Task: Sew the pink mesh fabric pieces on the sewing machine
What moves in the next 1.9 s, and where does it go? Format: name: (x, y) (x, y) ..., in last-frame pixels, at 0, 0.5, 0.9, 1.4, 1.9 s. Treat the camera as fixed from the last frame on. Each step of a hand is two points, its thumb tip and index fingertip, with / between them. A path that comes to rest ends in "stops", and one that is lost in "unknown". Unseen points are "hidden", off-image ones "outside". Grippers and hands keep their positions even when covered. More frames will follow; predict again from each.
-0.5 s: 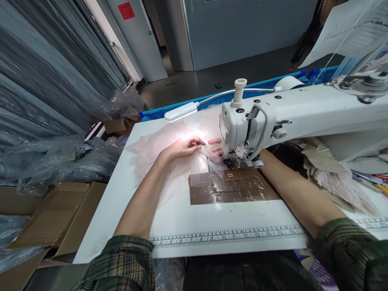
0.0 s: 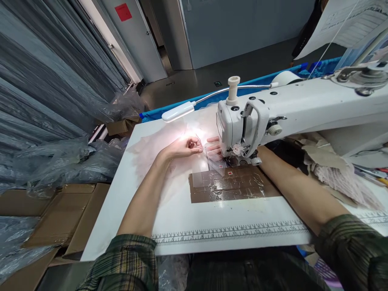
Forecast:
sheer pink mesh fabric piece: (207, 157) (211, 163) (214, 168) (219, 178) (217, 180)
blue thread snips: hidden (292, 185) (277, 177) (242, 177) (229, 174)
left hand: (204, 152)/(200, 154) (205, 160)/(202, 158) (209, 161)/(203, 161) (233, 183)/(225, 184) (229, 179)/(222, 181)

